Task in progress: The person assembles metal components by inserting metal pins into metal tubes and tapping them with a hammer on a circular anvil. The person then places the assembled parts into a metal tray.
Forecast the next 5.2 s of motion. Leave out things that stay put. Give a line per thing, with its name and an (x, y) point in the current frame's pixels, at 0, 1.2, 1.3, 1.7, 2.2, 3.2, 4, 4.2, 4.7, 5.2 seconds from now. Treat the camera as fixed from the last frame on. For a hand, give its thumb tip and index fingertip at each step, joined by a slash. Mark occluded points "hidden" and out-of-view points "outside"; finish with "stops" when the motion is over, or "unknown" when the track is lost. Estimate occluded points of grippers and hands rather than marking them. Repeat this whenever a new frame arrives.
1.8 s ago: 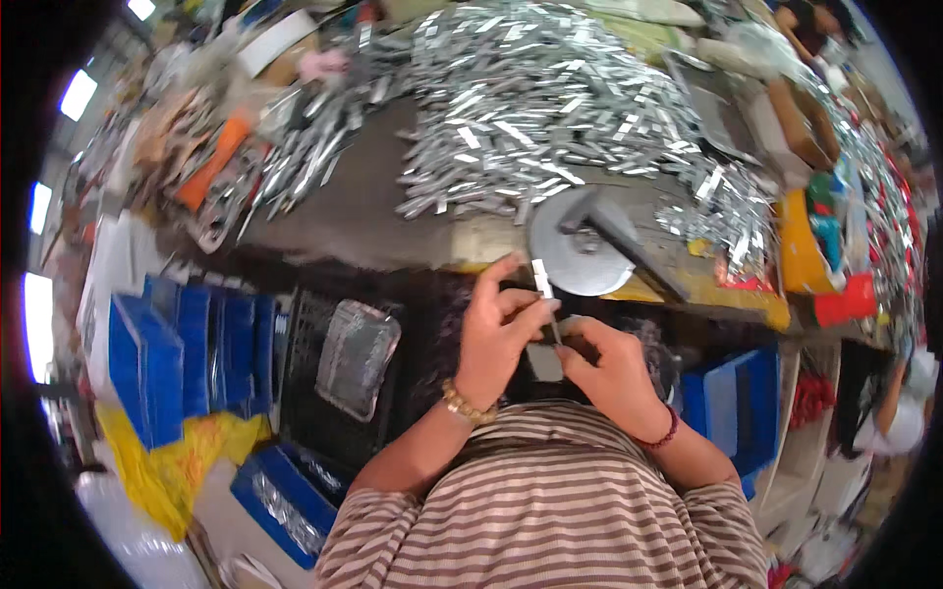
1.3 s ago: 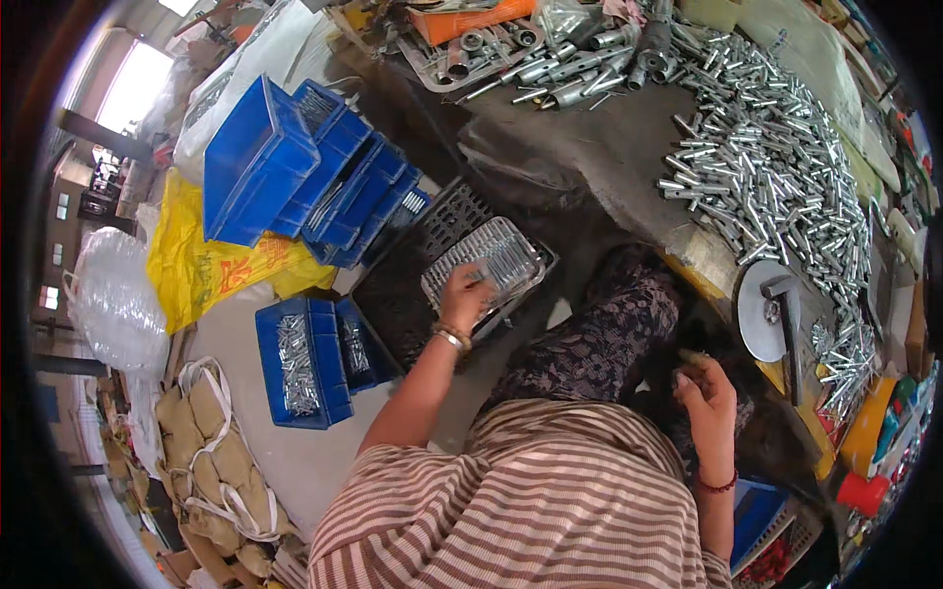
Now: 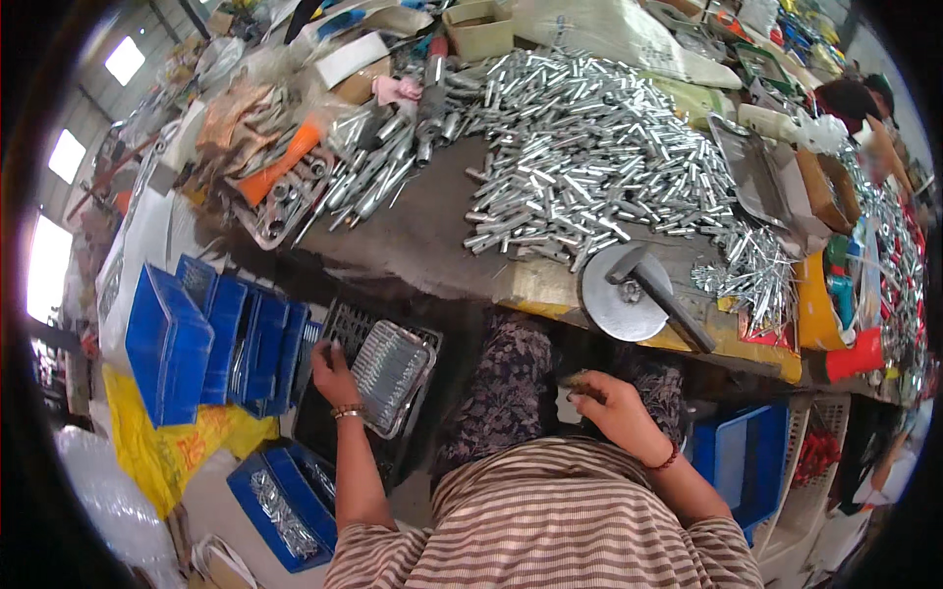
silver metal tube: hidden (549, 288) (571, 293) (586, 299) (594, 303) (591, 307) (596, 308) stops
thin metal pin: hidden hidden hidden (651, 315) (625, 311) (632, 318) (620, 313) (614, 311) (610, 311) (635, 318)
left hand: (342, 344)/(330, 337) (545, 277)/(542, 242) (570, 295)/(572, 269) (580, 305)/(585, 291) (592, 307)/(593, 296) stops
right hand: (575, 400)/(570, 383) (749, 303)/(769, 288) (750, 302)/(767, 291) (667, 324)/(671, 314) (645, 324)/(640, 314) (684, 292)/(691, 287) (631, 305)/(641, 299) (623, 312)/(630, 301) (625, 319)/(624, 306) (670, 315)/(674, 289)

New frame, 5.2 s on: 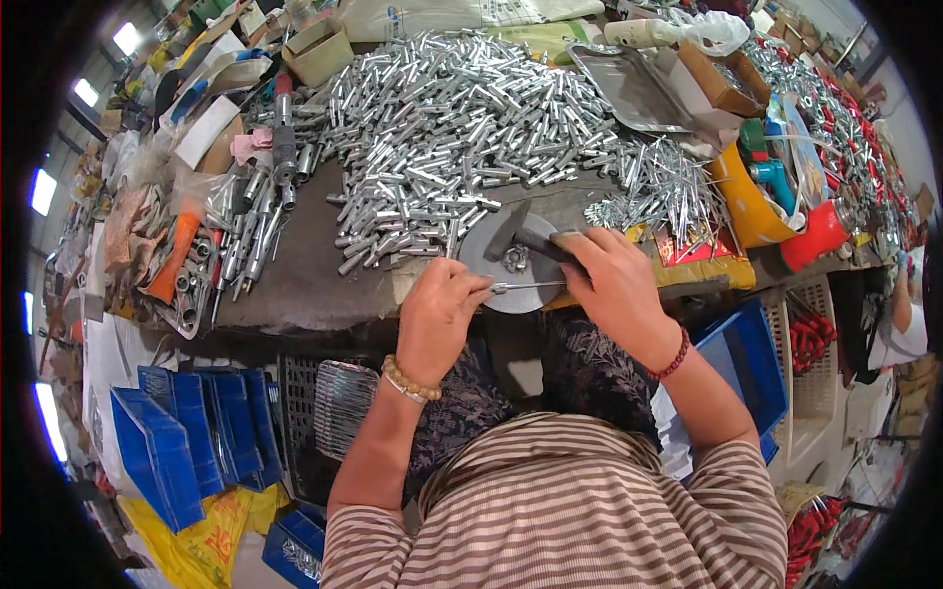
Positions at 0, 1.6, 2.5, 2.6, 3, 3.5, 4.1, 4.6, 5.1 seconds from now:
silver metal tube: (491, 289) (466, 315) hidden hidden hidden hidden hidden hidden hidden
thin metal pin: (533, 284) (493, 354) hidden hidden hidden hidden hidden hidden hidden
silver metal tube: hidden hidden hidden hidden hidden hidden (470, 287) (490, 284) (486, 290)
thin metal pin: hidden hidden hidden hidden hidden hidden hidden (612, 244) (525, 291)
left hand: (481, 295)/(485, 280) (473, 330)/(445, 298) (344, 428)/(331, 426) (341, 429)/(328, 429) (301, 401)/(293, 402) (376, 262)/(369, 251) (465, 298)/(463, 287) (487, 295)/(484, 282) (485, 296)/(482, 283)
right hand: (570, 269)/(563, 241) (502, 384)/(503, 364) (522, 371)/(510, 347) (521, 373)/(509, 350) (512, 387)/(502, 373) (517, 386)/(509, 364) (684, 260)/(677, 249) (619, 262)/(622, 252) (559, 298)/(557, 293)

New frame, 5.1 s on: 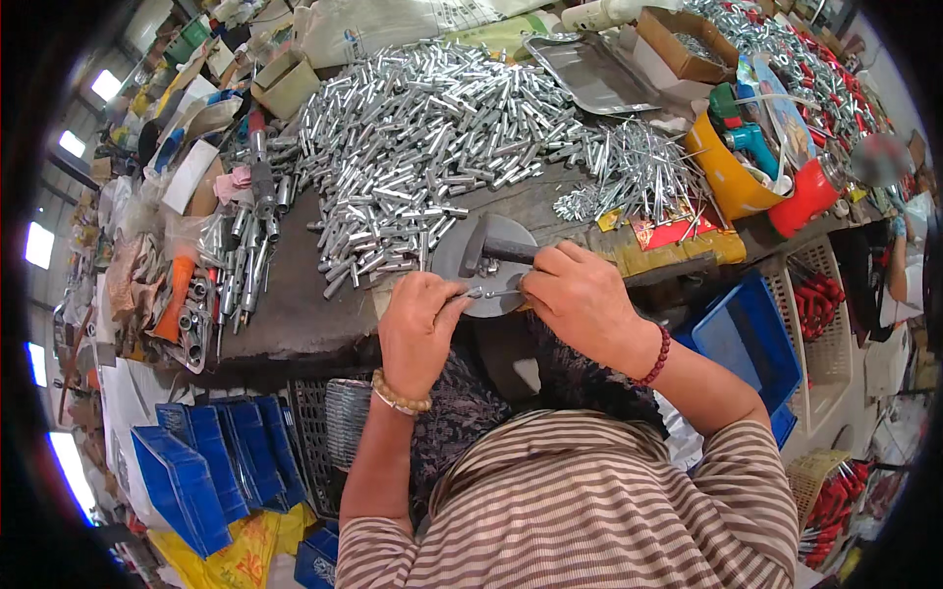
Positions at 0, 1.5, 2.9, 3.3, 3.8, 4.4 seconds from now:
hammer with dark handle: (511, 253) (511, 253) (531, 270) (518, 264) (524, 257) (524, 257)
silver metal tube: (464, 296) (468, 299) (472, 297) (472, 295) (474, 296) (428, 330)
thin metal pin: (502, 293) (505, 291) (510, 290) (512, 285) (504, 327) (461, 371)
left hand: (464, 302)/(460, 290) (466, 306)/(461, 295) (464, 303)/(461, 292) (462, 305)/(462, 294) (464, 310)/(455, 284) (438, 347)/(414, 323)
right hand: (538, 296)/(534, 291) (519, 269)/(518, 255) (556, 300)/(535, 279) (549, 290)/(522, 257) (520, 346)/(530, 330) (498, 384)/(484, 350)

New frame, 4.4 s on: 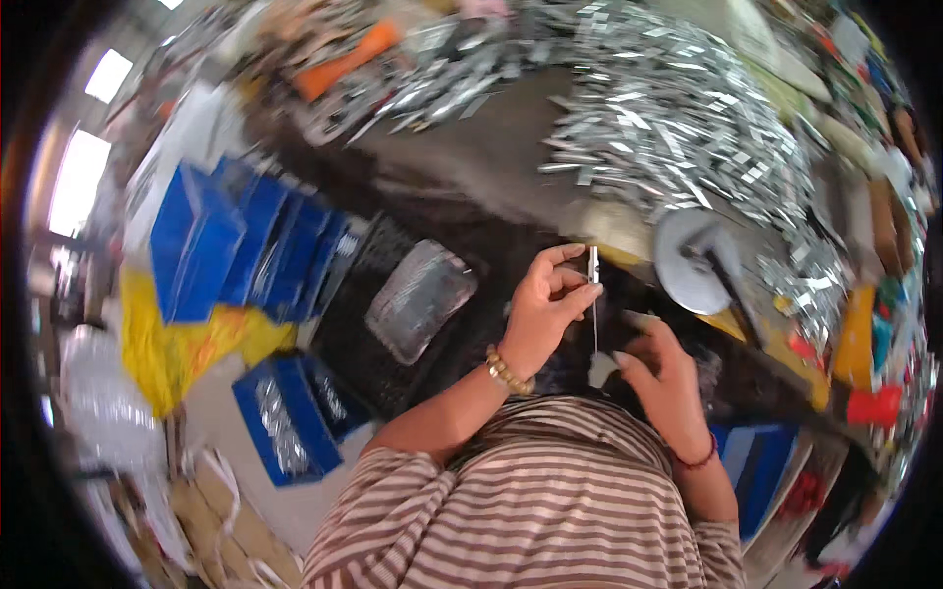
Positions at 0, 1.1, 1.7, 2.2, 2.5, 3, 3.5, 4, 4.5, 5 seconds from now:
silver metal tube: hidden hidden hidden (567, 213) (626, 248) (650, 261) (653, 267) stops
left hand: (597, 291)/(581, 253) (361, 292)/(361, 295) (566, 186)/(564, 165) (554, 219)/(553, 183) (607, 250)/(622, 219) (646, 271)/(657, 256) (651, 274)/(655, 261) stops
right hand: (620, 360)/(629, 322) (619, 364)/(617, 340) (611, 374)/(615, 353) (697, 353)/(702, 341) (792, 317)/(796, 309) (781, 309)/(785, 303) (707, 310)/(707, 304) (701, 304)/(700, 298) (701, 302)/(700, 296) (690, 298)/(688, 294)

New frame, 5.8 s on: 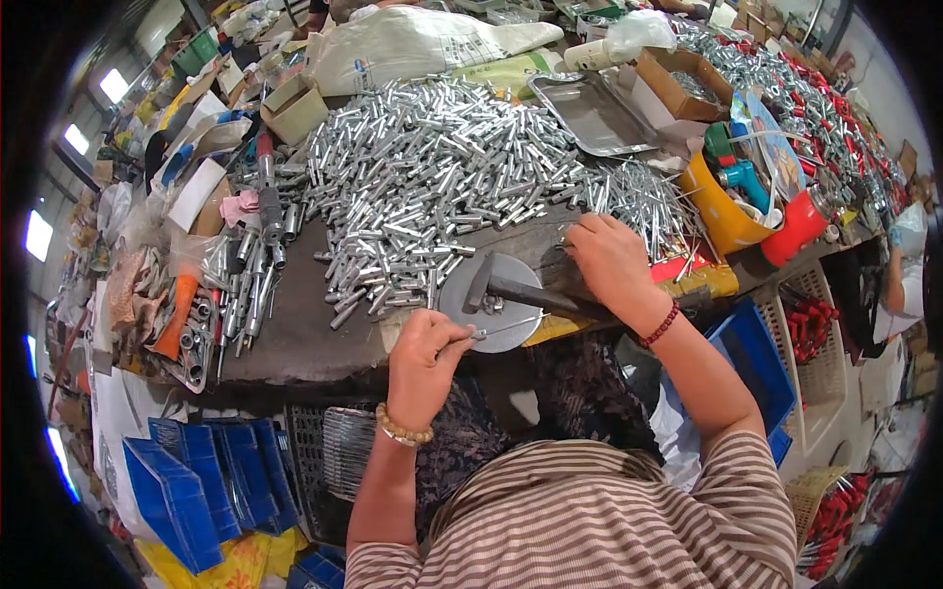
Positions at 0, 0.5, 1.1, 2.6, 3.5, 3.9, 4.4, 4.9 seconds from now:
silver metal tube: (470, 336) (464, 334) hidden (472, 333) (444, 352) (339, 460) (403, 381) (467, 325)
thin metal pin: (514, 324) (482, 332) hidden (515, 331) (474, 394) (373, 477) (444, 403) (502, 318)
left hand: (466, 344)/(467, 332) (463, 338)/(461, 330) (471, 338)/(461, 332) (470, 341)/(465, 331) (452, 376)/(416, 346) (351, 464)/(333, 452) (416, 396)/(381, 354) (468, 335)/(462, 319)
right hand: (572, 249)/(574, 247) (490, 322)/(473, 304) (488, 339)/(462, 317) (537, 323)/(528, 305) (503, 413)/(487, 380) (504, 423)/(487, 402) (462, 419)/(466, 408) (534, 329)/(528, 321)

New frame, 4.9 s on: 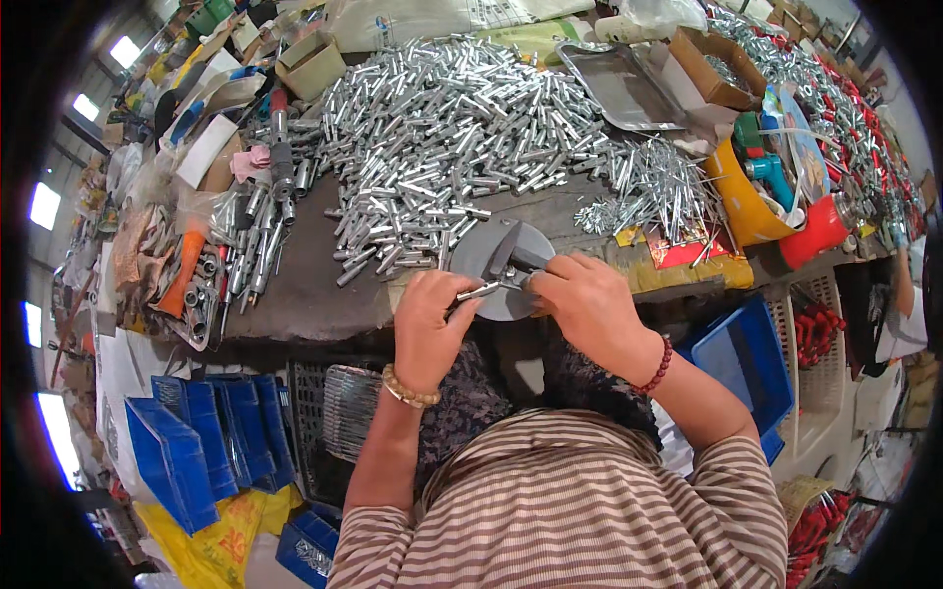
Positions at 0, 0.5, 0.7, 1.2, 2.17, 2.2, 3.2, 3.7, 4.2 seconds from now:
hammer with dark handle: (532, 261) (532, 261) (532, 261) (532, 261) (532, 261) (532, 261) (532, 261) (532, 259) (552, 280)
thin metal pin: (514, 287) (516, 301) (514, 300) (506, 300) (534, 298) (534, 297) (521, 299) (515, 300) (524, 293)
right hand: (545, 302)/(540, 293) (551, 302)/(545, 294) (550, 303)/(545, 297) (538, 305)/(532, 300) (577, 223)/(577, 218) (572, 230)/(571, 223) (499, 303)/(488, 283) (542, 277)/(540, 257) (566, 304)/(553, 279)

